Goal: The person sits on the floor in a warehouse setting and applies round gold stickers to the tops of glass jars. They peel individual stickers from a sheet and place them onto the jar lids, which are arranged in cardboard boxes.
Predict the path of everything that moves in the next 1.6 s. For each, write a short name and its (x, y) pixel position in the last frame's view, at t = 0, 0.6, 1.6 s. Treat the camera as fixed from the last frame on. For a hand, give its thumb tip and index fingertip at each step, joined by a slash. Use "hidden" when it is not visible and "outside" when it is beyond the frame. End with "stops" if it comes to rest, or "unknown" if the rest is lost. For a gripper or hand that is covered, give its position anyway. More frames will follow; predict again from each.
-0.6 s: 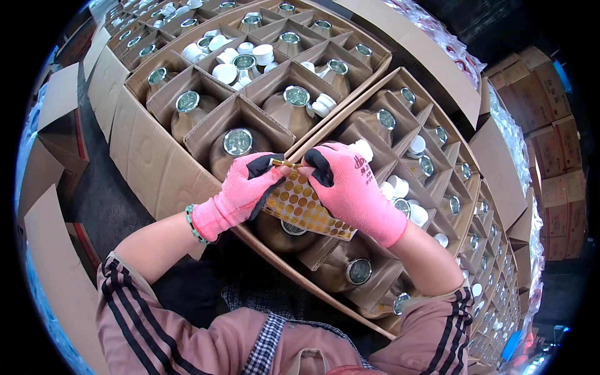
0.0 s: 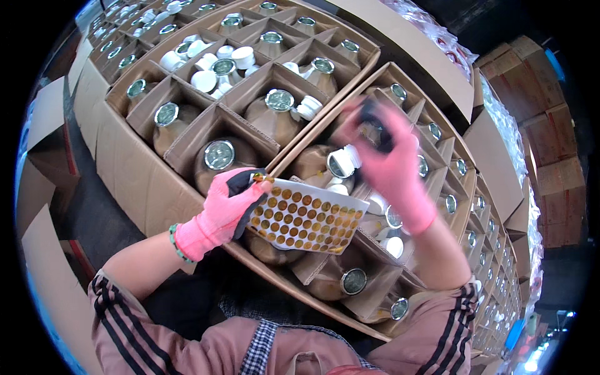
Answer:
left hand: (267, 184)/(267, 181) (269, 198)/(272, 194) (276, 179)/(277, 177)
right hand: (346, 134)/(350, 121) (392, 98)/(395, 89) (341, 315)/(352, 291)

